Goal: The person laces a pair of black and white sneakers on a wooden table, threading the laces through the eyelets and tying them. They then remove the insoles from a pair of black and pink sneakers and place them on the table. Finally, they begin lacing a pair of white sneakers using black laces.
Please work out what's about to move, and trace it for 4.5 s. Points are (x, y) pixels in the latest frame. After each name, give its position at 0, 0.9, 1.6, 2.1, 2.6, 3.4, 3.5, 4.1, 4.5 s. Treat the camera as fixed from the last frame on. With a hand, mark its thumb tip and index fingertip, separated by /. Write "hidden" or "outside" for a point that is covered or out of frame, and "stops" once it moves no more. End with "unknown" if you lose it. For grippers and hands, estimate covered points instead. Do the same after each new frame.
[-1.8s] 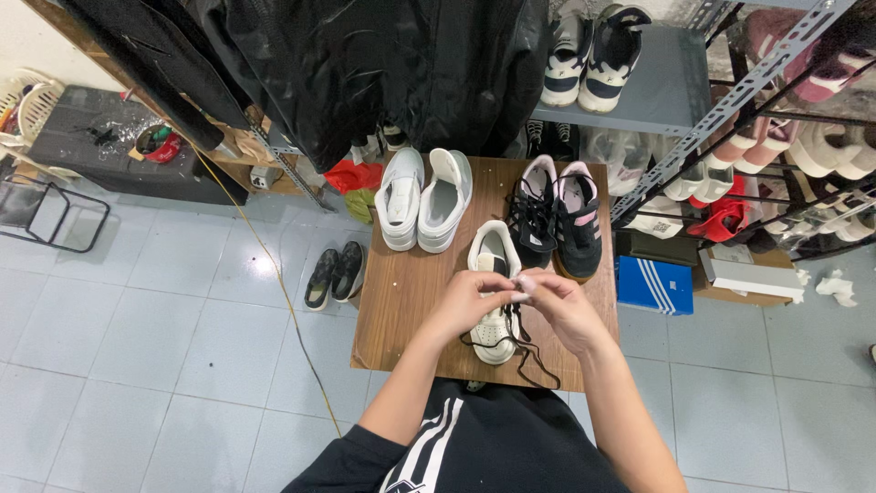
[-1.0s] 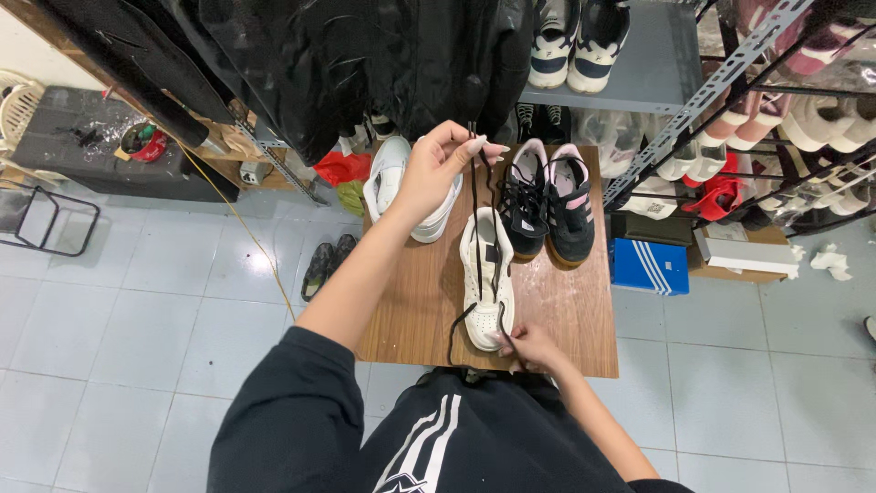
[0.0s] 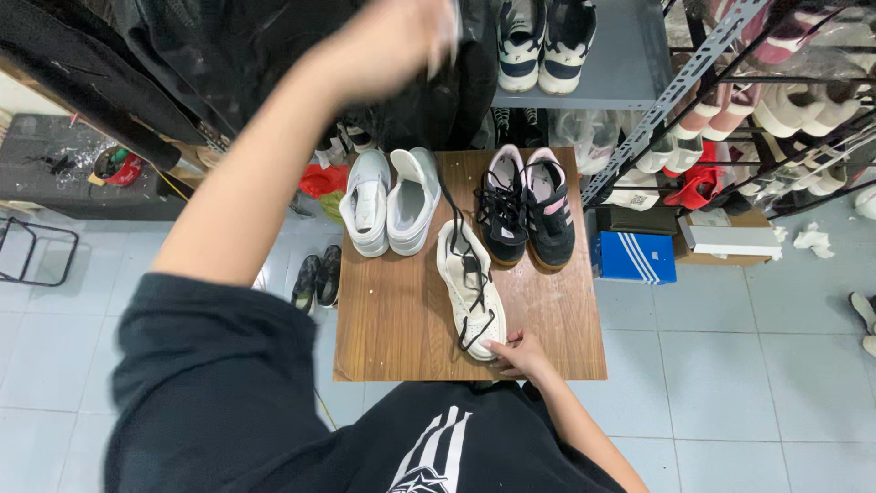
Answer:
black shoelace: (475, 283) (459, 273) (483, 258) (471, 305) (494, 306) (488, 316) stops
left hand: (435, 30)/(428, 23) (409, 49)/(420, 76) (524, 1)/(512, 31) (237, 95)/(190, 97) (433, 294)/(429, 282) (471, 313)/(466, 315) (467, 310)/(462, 312) (462, 325)/(458, 330) (461, 313)/(451, 308)
right hand: (487, 344)/(508, 340) (487, 340)/(511, 333) (483, 336)/(500, 313) (510, 282)/(514, 291) (673, 237)/(660, 242) (508, 323)/(514, 314) (504, 328)/(509, 321) (507, 311)/(506, 309) (515, 304)/(519, 312)

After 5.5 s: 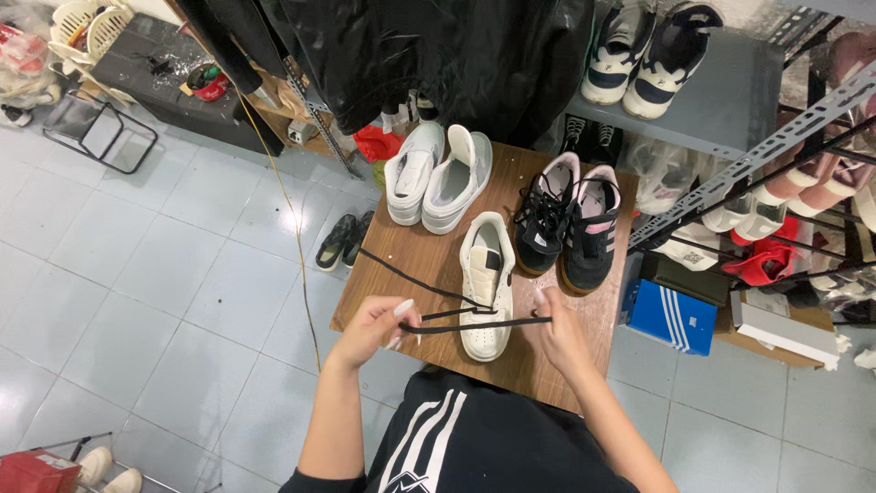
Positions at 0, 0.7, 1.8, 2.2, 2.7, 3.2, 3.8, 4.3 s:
black shoelace: (474, 314) (467, 306) (466, 295) stops
left hand: (405, 306)/(411, 328) (381, 302)/(391, 311) (365, 273)/(371, 286) (367, 277)/(373, 289) (355, 272)/(354, 287) (372, 280)/(373, 291) (447, 294)/(453, 302) (415, 278)/(417, 290)
right hand: (540, 296)/(539, 299) (526, 308)/(529, 312) (555, 316)/(555, 307) (568, 308)/(571, 295) (574, 317)/(569, 330) (577, 303)/(568, 306) (503, 287)/(506, 273) (519, 305)/(517, 315)

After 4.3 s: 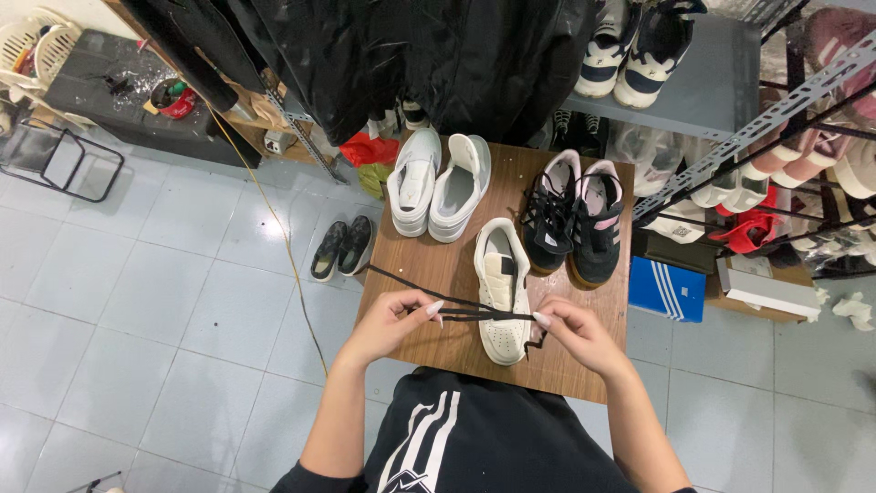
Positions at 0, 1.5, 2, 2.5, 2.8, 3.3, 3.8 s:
black shoelace: (487, 314) (486, 313) (488, 316) (486, 319) (460, 316) (459, 315) (492, 313)
left hand: (435, 308)/(437, 319) (376, 301)/(379, 315) (369, 313)/(368, 332) (442, 314)/(443, 302) (506, 307)/(508, 305) (507, 312)/(509, 308) (441, 255)/(445, 252)
right hand: (541, 320)/(539, 330) (594, 308)/(589, 326) (573, 314)/(566, 302) (524, 310)/(528, 306) (525, 308)/(532, 301) (519, 307)/(527, 291) (526, 312)/(519, 297)

